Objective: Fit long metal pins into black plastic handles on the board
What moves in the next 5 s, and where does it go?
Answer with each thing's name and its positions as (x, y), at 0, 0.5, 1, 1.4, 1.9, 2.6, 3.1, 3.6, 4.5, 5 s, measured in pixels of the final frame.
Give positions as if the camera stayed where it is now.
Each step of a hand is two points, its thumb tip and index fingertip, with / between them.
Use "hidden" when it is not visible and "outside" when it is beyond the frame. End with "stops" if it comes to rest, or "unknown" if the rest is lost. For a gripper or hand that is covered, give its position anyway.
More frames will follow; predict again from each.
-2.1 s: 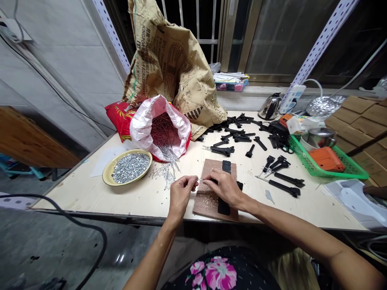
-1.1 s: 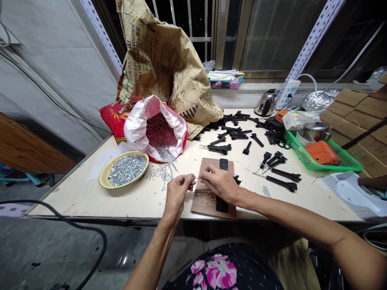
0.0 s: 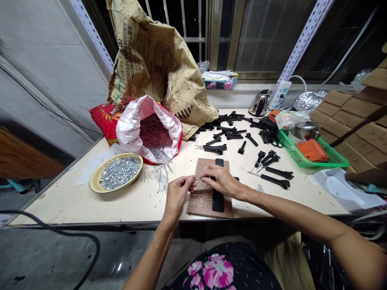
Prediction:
black plastic handle with metal pin: (221, 180) (239, 167) (242, 177) (240, 185) (240, 186) (248, 188) (271, 173) stops
black plastic handle with metal pin: (212, 149) (212, 149) (212, 149) (212, 149) (212, 149) (212, 149) (213, 149) (214, 149) (209, 174) (212, 175)
left hand: (196, 177)/(197, 182) (199, 173)/(200, 171) (201, 178)/(202, 174) (201, 177)/(202, 174) (200, 177)/(202, 175) (198, 179)/(199, 174) (200, 179)/(202, 175) (158, 189)/(161, 186) (166, 182)/(167, 183) (183, 176)/(182, 176)
right hand: (203, 180)/(201, 180) (226, 163)/(225, 165) (228, 176)/(228, 180) (226, 179)/(227, 185) (227, 181)/(227, 187) (231, 188)/(232, 190) (213, 145)/(214, 146) (207, 143)/(207, 143) (195, 176)/(191, 175) (197, 178)/(192, 177)

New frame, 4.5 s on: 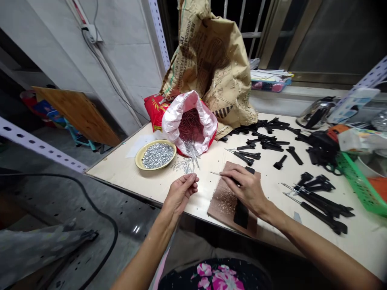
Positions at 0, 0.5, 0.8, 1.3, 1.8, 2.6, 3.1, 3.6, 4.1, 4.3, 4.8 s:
black plastic handle with metal pin: (237, 179) (241, 181) (246, 186) (248, 189) (268, 193) (268, 202) (259, 200) (232, 196) (240, 195) (242, 197) (244, 197)
left hand: (197, 176)/(196, 176) (214, 175)/(212, 174) (216, 178)/(215, 176) (224, 178)/(220, 176) (211, 190)/(211, 188) (207, 207)/(205, 205) (196, 199)/(198, 199) (204, 188)/(205, 188) (212, 187)/(212, 185) (214, 186)/(214, 185) (217, 187)/(216, 186)
right hand: (227, 178)/(221, 176) (227, 180)/(222, 178) (230, 182)/(228, 183) (233, 183)/(231, 184) (258, 187)/(253, 184) (258, 197)/(252, 193) (248, 196)/(243, 192) (220, 192)/(216, 189) (222, 191)/(221, 191) (223, 191)/(223, 192) (226, 191)/(227, 194)

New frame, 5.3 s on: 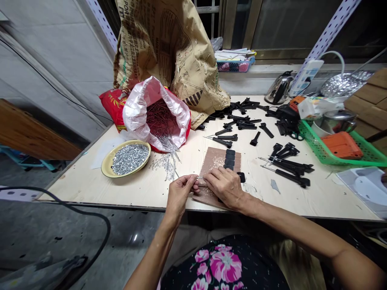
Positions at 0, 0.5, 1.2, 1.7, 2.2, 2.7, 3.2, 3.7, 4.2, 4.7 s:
black plastic handle with metal pin: (226, 177) (224, 179) (228, 179) (252, 160) (250, 172) (255, 155) (249, 175) (254, 183) (273, 160) (286, 175)
left hand: (197, 177)/(198, 178) (199, 176)/(200, 178) (201, 175)/(202, 176) (210, 174)/(209, 168) (213, 174)/(212, 168) (213, 173)/(212, 167) (213, 174)/(212, 167) (212, 173)/(209, 167) (209, 178)/(204, 170) (175, 184)/(178, 180)
right hand: (207, 179)/(208, 180) (206, 178)/(209, 179) (208, 178)/(207, 178) (237, 156)/(238, 157) (236, 169)/(236, 175) (238, 162)/(237, 169) (234, 173)/(234, 175) (236, 183)/(239, 185) (257, 157)/(258, 158) (210, 141)/(211, 140)

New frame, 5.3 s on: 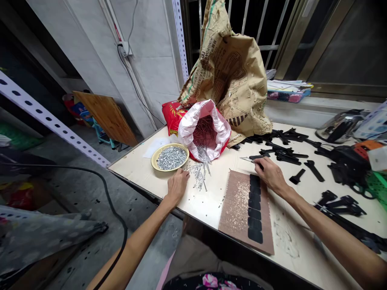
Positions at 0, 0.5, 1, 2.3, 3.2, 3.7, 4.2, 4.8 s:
black plastic handle with metal pin: (261, 164) (245, 185) (240, 195) (263, 203) (266, 206) (265, 210) (268, 205) (266, 209)
left hand: (188, 175)/(189, 175) (198, 173)/(197, 175) (215, 181)/(212, 181) (237, 187)/(232, 185) (236, 188)/(233, 186) (239, 191)/(237, 190) (237, 190)/(234, 188) (239, 189)/(238, 189)
right hand: (256, 165)/(253, 163) (239, 183)/(231, 177) (225, 190)/(218, 184) (247, 195)/(238, 190) (247, 198)/(241, 193) (248, 199)/(245, 198) stops

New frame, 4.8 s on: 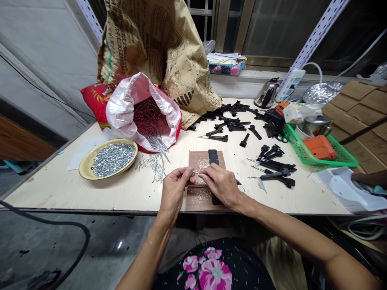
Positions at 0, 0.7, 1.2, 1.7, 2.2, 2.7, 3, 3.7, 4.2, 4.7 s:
black plastic handle with metal pin: (221, 179) (222, 179) (222, 177) (221, 177) (227, 176) (231, 175) (233, 173) (239, 164) (238, 166) (240, 170)
left hand: (193, 170)/(193, 170) (198, 169)/(198, 172) (198, 169)/(198, 172) (197, 168)/(197, 172) (203, 168)/(203, 170) (205, 168)/(206, 171) (198, 163)/(203, 165) (207, 175)/(204, 164) (213, 173)/(214, 163) (214, 179)/(216, 171)
right hand: (202, 174)/(201, 176) (205, 174)/(203, 175) (204, 173)/(204, 175) (205, 175)/(203, 174) (213, 173)/(210, 172) (217, 173)/(214, 172) (220, 170)/(217, 170) (225, 165)/(224, 166) (225, 167)/(223, 167) (227, 171)/(226, 174)

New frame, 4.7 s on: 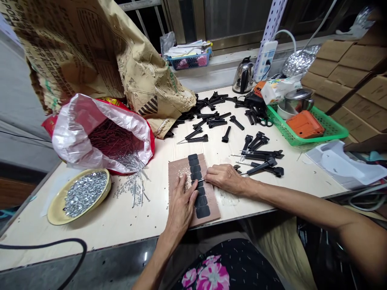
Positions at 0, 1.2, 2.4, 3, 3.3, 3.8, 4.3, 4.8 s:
black plastic handle with metal pin: (222, 174) (219, 167) (221, 180) (218, 181) (220, 189) (240, 174) (258, 172) (258, 172)
left hand: (195, 192)/(197, 180) (189, 202)/(182, 183) (188, 201)/(183, 183) (188, 201)/(184, 184) (188, 201)/(183, 184) (185, 202)/(180, 185) (186, 206)/(181, 189) (121, 222)/(127, 217)
right hand: (208, 178)/(209, 181) (208, 174)/(210, 176) (210, 183)/(212, 187) (207, 187)/(210, 191) (206, 198)/(210, 200) (225, 176)/(225, 177) (186, 144)/(188, 141) (194, 147)/(193, 146)

